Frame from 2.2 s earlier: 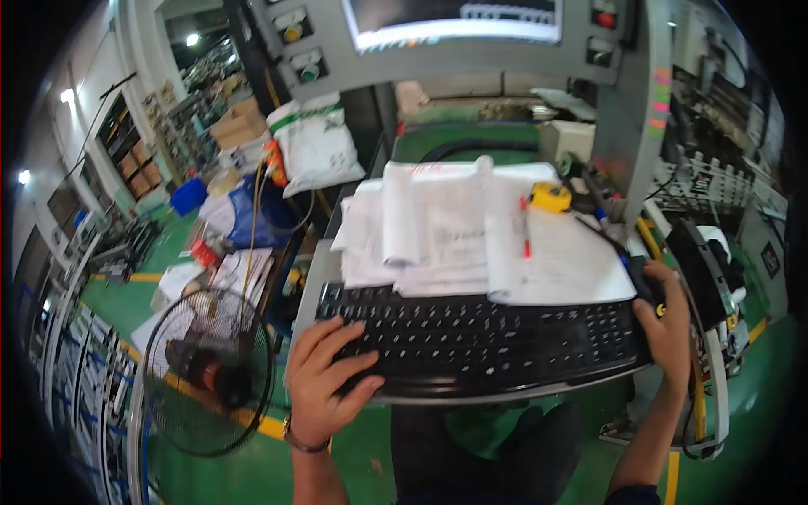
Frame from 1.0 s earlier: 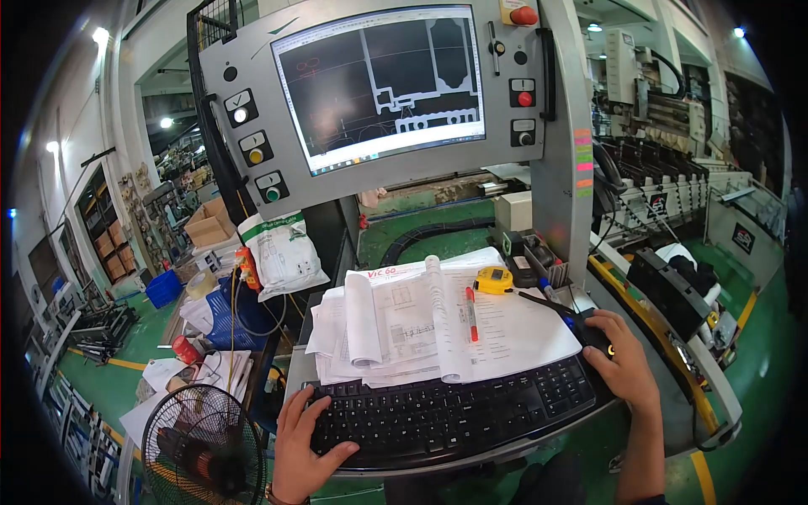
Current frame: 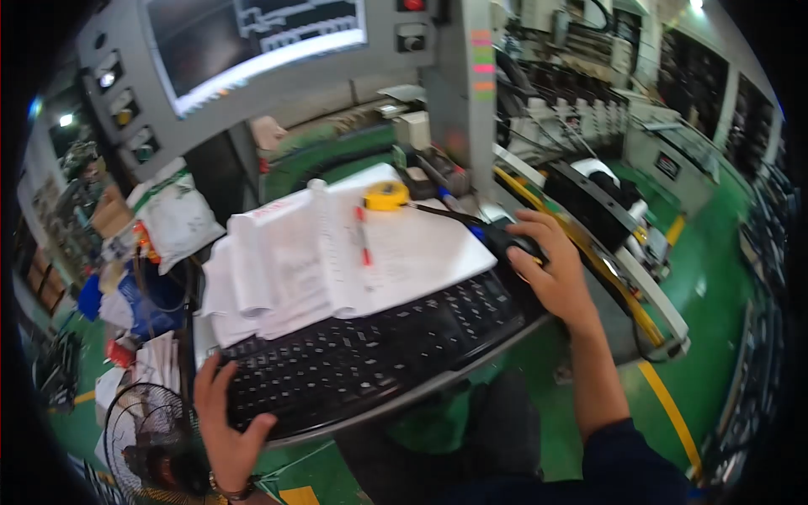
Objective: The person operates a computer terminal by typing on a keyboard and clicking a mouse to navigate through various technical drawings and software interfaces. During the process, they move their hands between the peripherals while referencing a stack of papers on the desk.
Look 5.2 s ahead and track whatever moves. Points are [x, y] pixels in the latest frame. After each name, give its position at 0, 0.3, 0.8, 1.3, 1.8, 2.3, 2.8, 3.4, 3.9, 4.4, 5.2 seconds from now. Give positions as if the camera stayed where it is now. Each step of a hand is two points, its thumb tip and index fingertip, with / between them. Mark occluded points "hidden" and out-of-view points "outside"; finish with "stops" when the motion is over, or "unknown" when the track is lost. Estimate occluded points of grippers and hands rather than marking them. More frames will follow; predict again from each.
left hand: [276, 419]/[228, 368] [274, 416]/[227, 365] [258, 418]/[227, 368] [273, 418]/[228, 370] [263, 420]/[228, 370] [263, 421]/[228, 371] [271, 421]/[230, 372] [299, 426]/[257, 390] [328, 416]/[316, 389] [288, 402]/[246, 361] [272, 410]/[221, 363]
right hand: [514, 255]/[515, 233] [483, 305]/[476, 296] [467, 307]/[461, 294] [510, 262]/[514, 225] [508, 269]/[510, 228] [510, 270]/[508, 233] stops

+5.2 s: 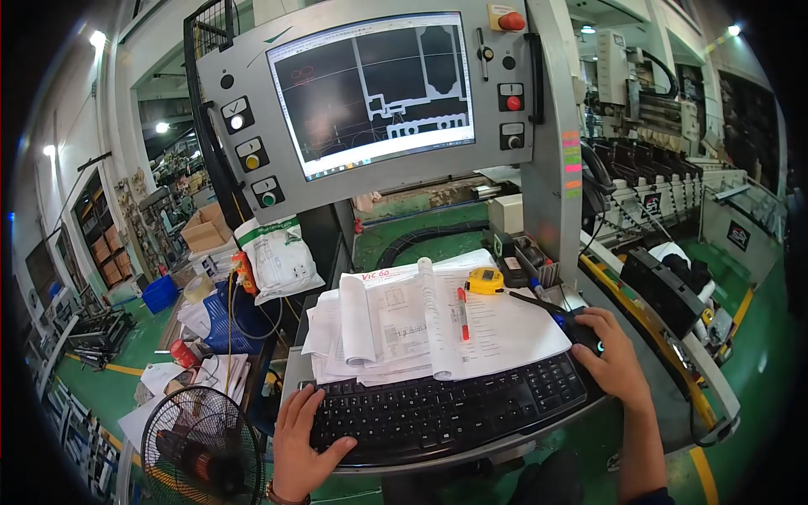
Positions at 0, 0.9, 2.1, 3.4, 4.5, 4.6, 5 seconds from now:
left hand: [352, 443]/[316, 394] [358, 446]/[321, 394] [358, 448]/[322, 398] [357, 449]/[322, 402] [358, 451]/[330, 411] [357, 452]/[330, 422] [351, 452]/[326, 436]
right hand: [577, 352]/[581, 321] [570, 384]/[570, 376] [561, 394]/[558, 383] [583, 353]/[587, 316] [588, 349]/[587, 314] stops

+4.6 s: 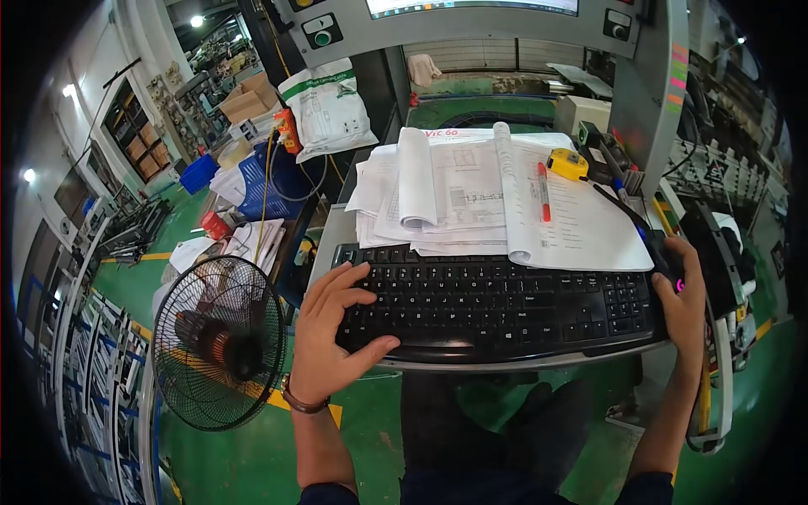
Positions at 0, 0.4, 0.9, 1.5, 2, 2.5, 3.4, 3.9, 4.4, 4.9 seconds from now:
left hand: [396, 342]/[369, 300] [388, 341]/[361, 318] [387, 342]/[368, 311] [389, 341]/[366, 310] [409, 344]/[385, 309] [464, 353]/[468, 294] [386, 327]/[359, 259] [394, 334]/[363, 262] stops

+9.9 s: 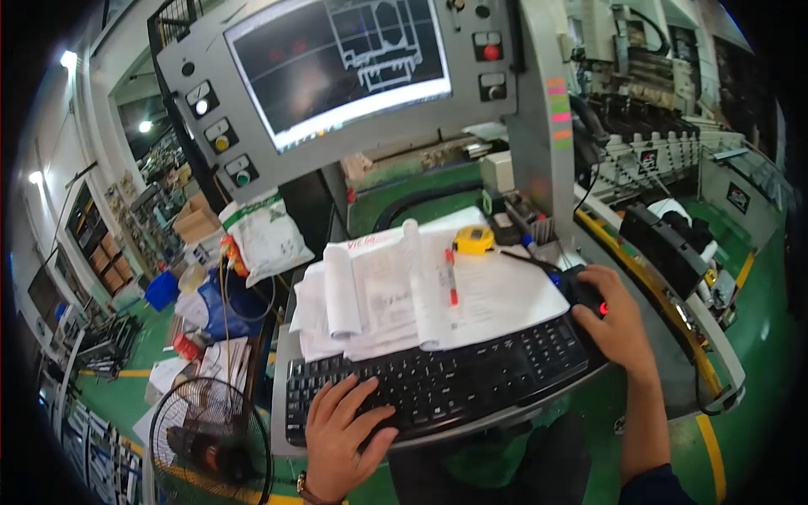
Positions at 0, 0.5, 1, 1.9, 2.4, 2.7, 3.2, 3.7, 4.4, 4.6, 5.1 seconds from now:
left hand: [389, 432]/[382, 414] [316, 397]/[289, 374] unknown

